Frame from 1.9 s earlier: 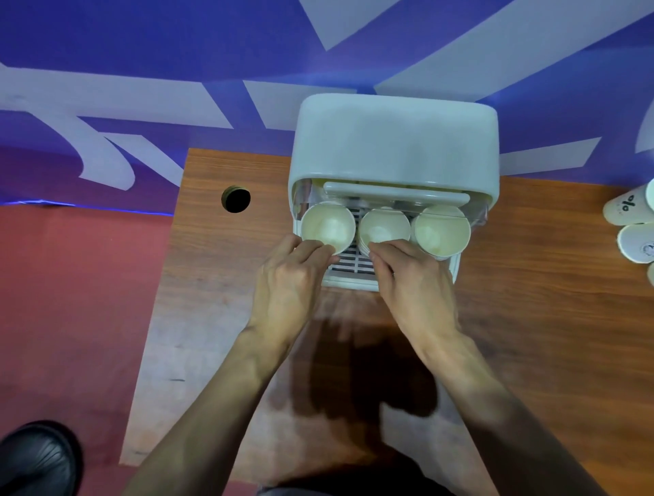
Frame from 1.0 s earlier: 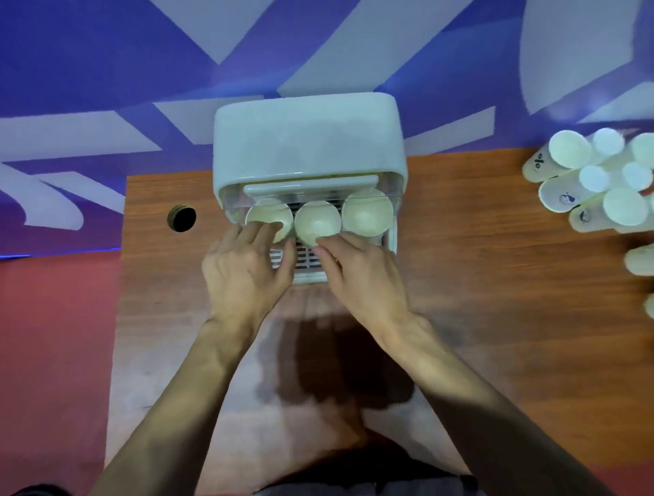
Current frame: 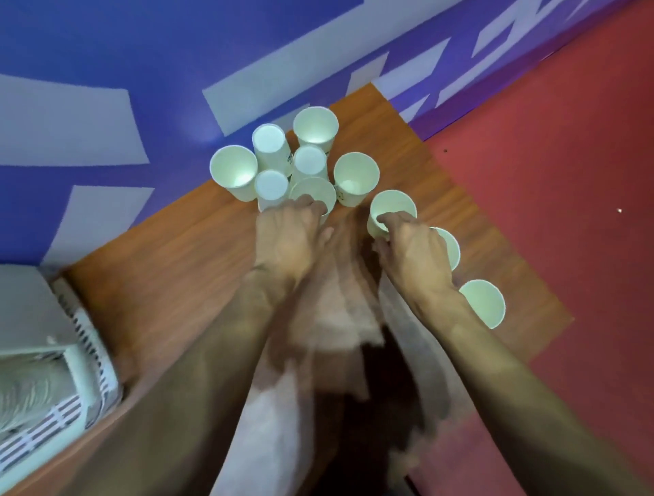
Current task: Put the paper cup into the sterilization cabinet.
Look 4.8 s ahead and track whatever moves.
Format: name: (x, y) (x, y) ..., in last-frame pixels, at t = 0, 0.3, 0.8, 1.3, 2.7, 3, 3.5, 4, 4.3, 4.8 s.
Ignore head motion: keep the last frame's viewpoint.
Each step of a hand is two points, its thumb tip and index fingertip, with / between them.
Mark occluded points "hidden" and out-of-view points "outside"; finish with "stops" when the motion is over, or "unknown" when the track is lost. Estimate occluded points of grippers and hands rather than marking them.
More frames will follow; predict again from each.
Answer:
white paper cup: (313, 197) (315, 207) (18, 417) outside outside outside stops
white paper cup: (391, 213) (386, 221) (133, 379) outside outside outside stops
white paper cup: (445, 250) (445, 250) (445, 250) (445, 250) (445, 250) (445, 250) (445, 250) (417, 251) (387, 257) (181, 315)
white paper cup: (481, 304) (481, 304) (481, 304) (481, 304) (481, 304) (481, 304) (481, 304) (461, 298) (438, 287) (251, 309)
left hand: (328, 224)/(317, 216) (306, 241)/(307, 240) (28, 469)/(19, 472) outside outside outside (377, 330)/(387, 293) (413, 285)/(415, 277) (392, 289)/(390, 289) (160, 374)/(165, 372)
right hand: (388, 239)/(386, 233) (385, 245)/(383, 246) (122, 440)/(110, 440) outside outside outside (413, 332)/(413, 314) (451, 319)/(458, 308) (444, 314)/(445, 308) (216, 376)/(216, 369)

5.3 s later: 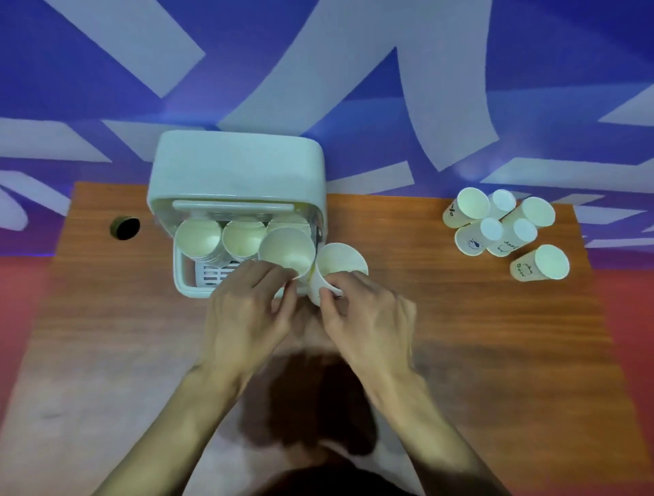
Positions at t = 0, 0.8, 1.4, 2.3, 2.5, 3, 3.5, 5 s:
white paper cup: (286, 254) (189, 248) (196, 249) (201, 236) (198, 234) (204, 232) (201, 228) (201, 228)
white paper cup: (339, 270) (256, 248) (254, 247) (250, 249) (248, 236) stops
paper cup with percent logo: (466, 208) (466, 208) (466, 208) (466, 208) (466, 208) (466, 208) (466, 208) (379, 277)
paper cup with blue logo: (477, 236) (477, 236) (477, 236) (477, 236) (477, 236) (477, 236) (477, 236) (415, 307)
left hand: (285, 278)/(291, 277) (184, 272)/(189, 267) (190, 267)/(196, 266) (200, 253)/(200, 251) (199, 253)/(199, 250) (210, 251)/(203, 251) (352, 257)/(349, 256) (372, 320)/(373, 307)
right hand: (329, 289)/(330, 285) (243, 266)/(237, 270) (232, 265)/(230, 263) (225, 268)/(226, 265) (225, 254)/(230, 251) (229, 258)/(235, 245) (374, 246)/(374, 241) (416, 297)/(404, 282)

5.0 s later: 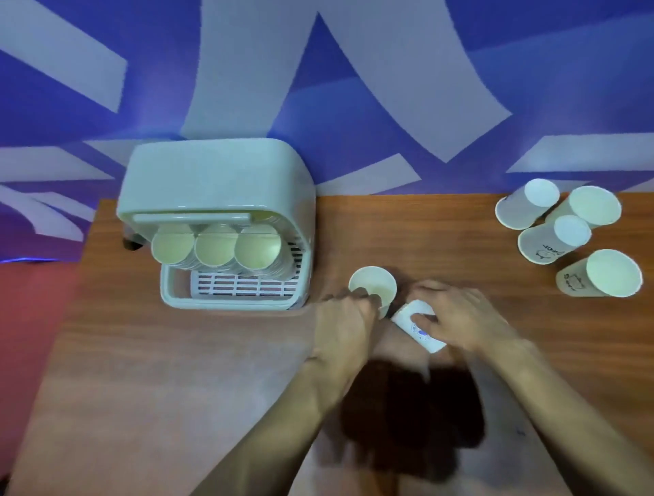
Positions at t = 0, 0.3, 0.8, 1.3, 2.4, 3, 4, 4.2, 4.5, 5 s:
paper cup with percent logo: (372, 289) (296, 317) (129, 268) (146, 261) (190, 260) (189, 261) (201, 254) stops
paper cup with blue logo: (419, 326) (341, 332) (183, 256) (204, 264) (228, 254) (231, 262) hidden hidden hidden hidden
paper cup with black print: (553, 239) (553, 239) (553, 239) (553, 239) (553, 239) (553, 239) (553, 239) (560, 241) (552, 245) (480, 284)
paper cup with black print: (600, 274) (600, 274) (600, 274) (600, 274) (600, 274) (600, 274) (600, 274) (580, 279) (576, 282) (508, 304)
left hand: (360, 340)/(360, 326) (289, 372)/(283, 361) (106, 299)/(109, 307) (124, 283)/(128, 277) (182, 288)/(174, 288) (183, 286)/(177, 289) (531, 276)/(534, 265) (577, 257)/(581, 236) (578, 252)/(572, 226) (510, 305)/(492, 273)
right hand: (415, 315)/(404, 297) (319, 329)/(320, 320) (166, 287)/(165, 284) (194, 286)/(186, 280) (202, 275)/(213, 276) (208, 290)/(214, 291) (589, 289)/(590, 270) (603, 283)/(609, 273) (592, 282)/(594, 277) (519, 319)/(524, 320)

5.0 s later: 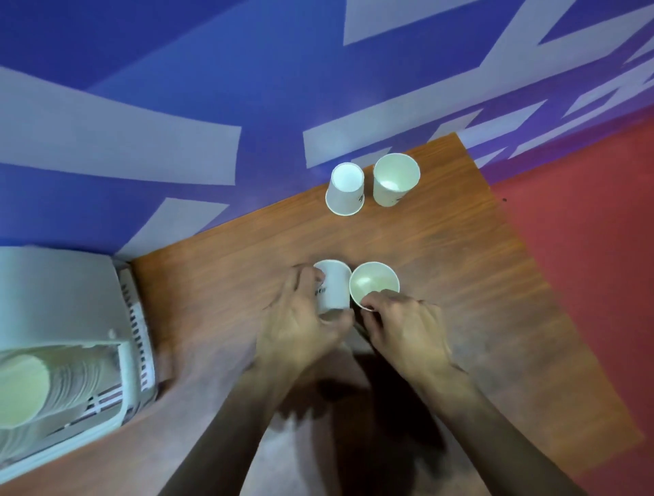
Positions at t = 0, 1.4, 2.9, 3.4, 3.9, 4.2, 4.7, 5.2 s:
paper cup with black print: (331, 287) outside outside outside stops
paper cup with black print: (374, 285) outside outside outside stops
white paper cup: (345, 188) (345, 188) (345, 188) (345, 188) (345, 188) (352, 185) (323, 252) (255, 332)
white paper cup: (394, 179) (394, 179) (394, 179) (394, 179) (394, 179) (394, 176) (366, 249) (304, 308)
left hand: (348, 311)/(324, 282) outside outside (166, 335)/(176, 334) (335, 204)/(330, 178) (359, 195)/(349, 154) (340, 267)/(304, 247) (260, 342)/(250, 337)
right hand: (367, 315)/(373, 312) outside outside (190, 327)/(188, 312) (374, 212)/(373, 203) (389, 200)/(393, 174) (358, 270)/(359, 265) (295, 346)/(292, 337)

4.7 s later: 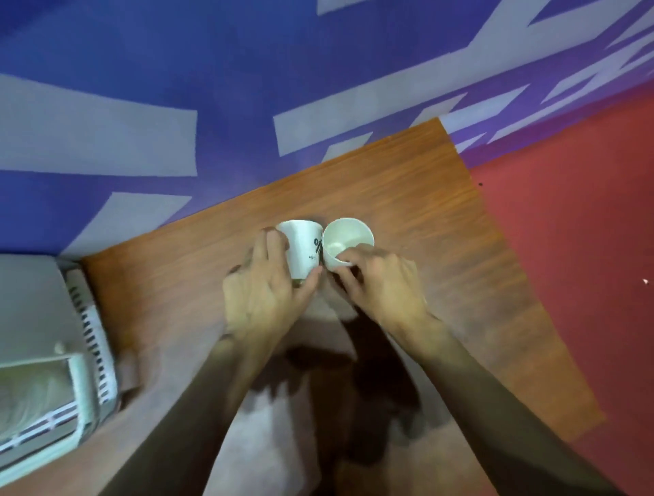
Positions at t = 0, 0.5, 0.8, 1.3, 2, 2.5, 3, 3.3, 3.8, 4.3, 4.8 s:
white paper cup: (300, 248) (225, 341) outside outside outside outside outside outside outside outside outside
white paper cup: (346, 243) (281, 312) (113, 440) outside outside outside outside outside outside outside outside
left hand: (318, 266)/(280, 245) (231, 353)/(221, 347) outside outside outside outside outside outside outside outside outside
right hand: (338, 268)/(339, 262) (271, 357)/(267, 347) outside outside outside outside outside outside outside outside outside

